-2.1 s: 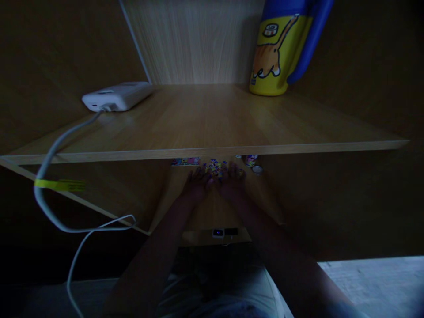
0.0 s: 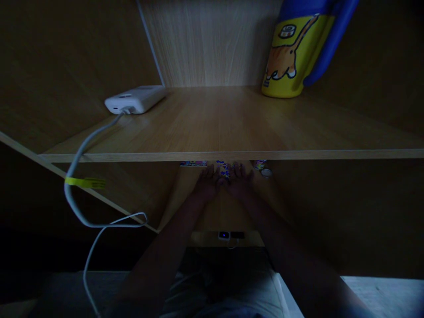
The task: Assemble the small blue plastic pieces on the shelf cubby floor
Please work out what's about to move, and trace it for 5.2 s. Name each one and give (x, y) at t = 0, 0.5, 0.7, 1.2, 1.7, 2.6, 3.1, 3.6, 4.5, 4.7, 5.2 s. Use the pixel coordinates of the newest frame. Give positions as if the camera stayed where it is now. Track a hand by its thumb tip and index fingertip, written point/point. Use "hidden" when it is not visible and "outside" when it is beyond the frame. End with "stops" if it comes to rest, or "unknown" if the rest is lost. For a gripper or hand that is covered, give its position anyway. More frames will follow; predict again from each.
pile of small blue puzzle pieces: (224, 170) (219, 173) (218, 175) (213, 178) stops
left hand: (221, 180)/(219, 170) (214, 199)/(209, 185) (212, 199)/(206, 184) (208, 185)/(199, 173) (215, 181)/(210, 167) (209, 185)/(200, 173) (210, 185)/(200, 173) (210, 192)/(204, 179) stops
right hand: (222, 178)/(230, 166) (215, 172)/(221, 162) (213, 169)/(218, 161) (209, 177)/(213, 166) (222, 168)/(231, 163) (209, 165)/(212, 162) (210, 169)/(213, 161) (218, 172)/(218, 162) (214, 194)/(213, 179) (214, 193)/(215, 177) (215, 190)/(222, 174)

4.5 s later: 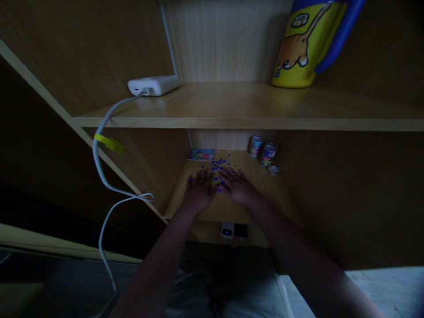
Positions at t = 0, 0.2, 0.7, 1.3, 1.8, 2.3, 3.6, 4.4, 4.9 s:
right hand: (219, 186)/(218, 173) (219, 185)/(221, 171) (221, 183)/(228, 169) (221, 182)/(228, 169) (217, 169)/(217, 163) (218, 170)/(222, 164) (220, 169)/(225, 163) (236, 157)/(232, 158) (231, 164)/(234, 163)

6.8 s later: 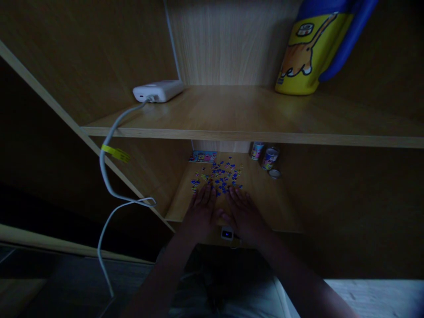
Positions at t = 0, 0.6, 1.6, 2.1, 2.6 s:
left hand: (218, 209)/(215, 191) (217, 187)/(214, 173) (217, 175)/(221, 166) (215, 183)/(211, 173) (217, 175)/(217, 167)
right hand: (223, 214)/(226, 195) (222, 172)/(230, 164) (218, 186)/(227, 175) (224, 168)/(232, 163) (219, 170)/(221, 166)

